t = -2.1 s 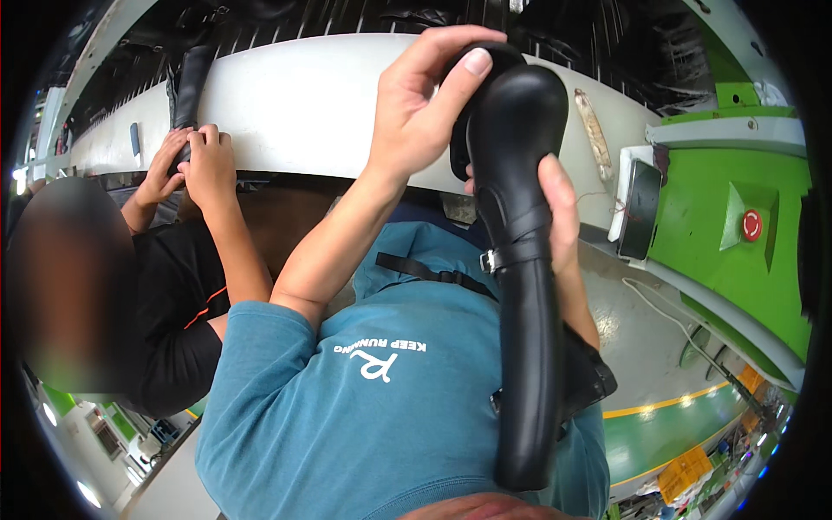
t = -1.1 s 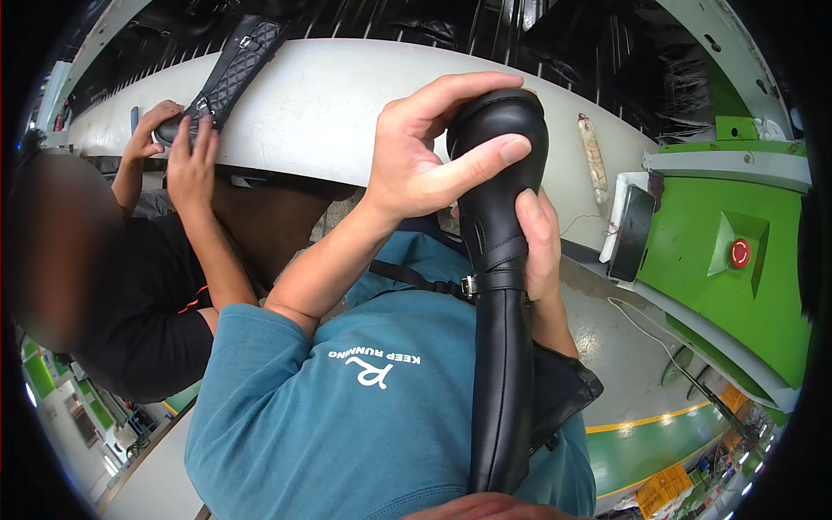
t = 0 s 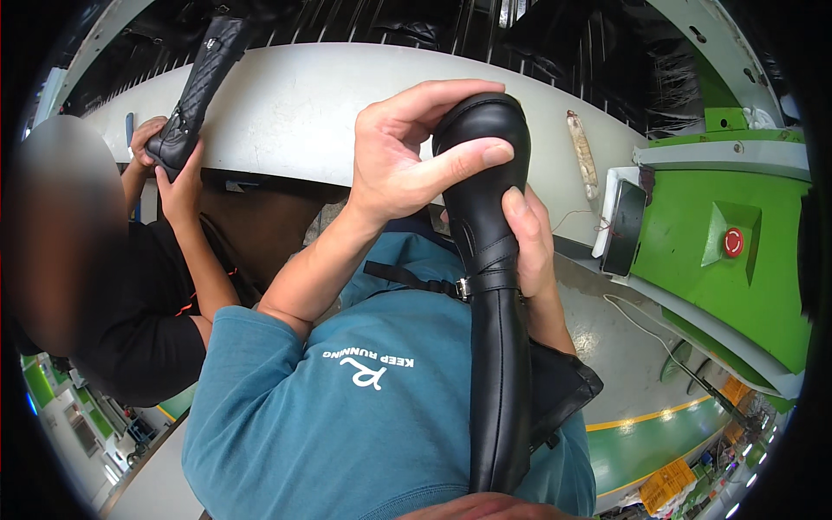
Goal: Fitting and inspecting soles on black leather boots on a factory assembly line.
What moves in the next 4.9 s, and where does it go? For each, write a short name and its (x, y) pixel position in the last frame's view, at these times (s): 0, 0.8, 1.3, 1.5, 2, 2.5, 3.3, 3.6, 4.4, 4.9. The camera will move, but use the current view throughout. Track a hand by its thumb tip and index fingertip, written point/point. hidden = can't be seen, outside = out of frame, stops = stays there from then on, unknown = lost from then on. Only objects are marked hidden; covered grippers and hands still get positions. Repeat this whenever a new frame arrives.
tall black leather boot with sole: (494, 260) (434, 302) (462, 286) (484, 279) (493, 275) (506, 283) (488, 143) (495, 148) (493, 138) (493, 138)
left hand: (492, 149)/(489, 82) (378, 165)/(357, 72) (426, 177)/(382, 88) (445, 192)/(432, 106) (430, 207)/(426, 126) (436, 232)/(452, 162) (422, 222)/(422, 179) (436, 229)/(440, 183) (383, 231)/(379, 216) (181, 131)/(175, 139)
right hand: (519, 185)/(467, 174) (474, 229)/(464, 185) (465, 230)/(493, 192) (486, 228)/(512, 198) (494, 229)/(516, 200) (523, 243)/(520, 217) (512, 163)/(529, 123) (462, 225)/(460, 197) (529, 244)/(551, 204) (449, 382)/(451, 383)

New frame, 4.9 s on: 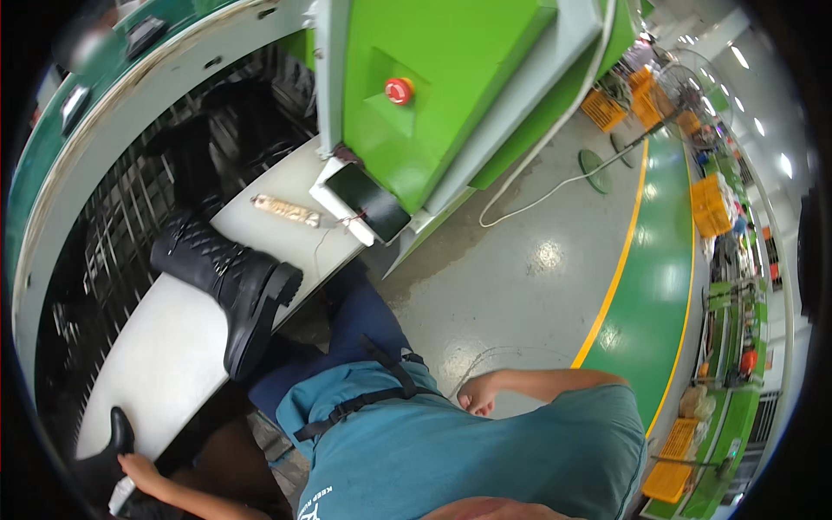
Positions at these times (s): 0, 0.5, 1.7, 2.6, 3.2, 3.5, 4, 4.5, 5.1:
left hand: (132, 457)/(136, 466) (34, 288)/(31, 266) (352, 504)/(345, 500) (376, 494)/(367, 488) (212, 506)/(215, 496) (104, 453)/(104, 442) outside (326, 465)/(308, 453) unknown
right hand: (465, 416)/(469, 414) (453, 413)/(448, 409) (357, 241)/(304, 178) (391, 486)/(371, 493) (384, 500)/(361, 507) (409, 505)/(385, 510) outside outside unknown

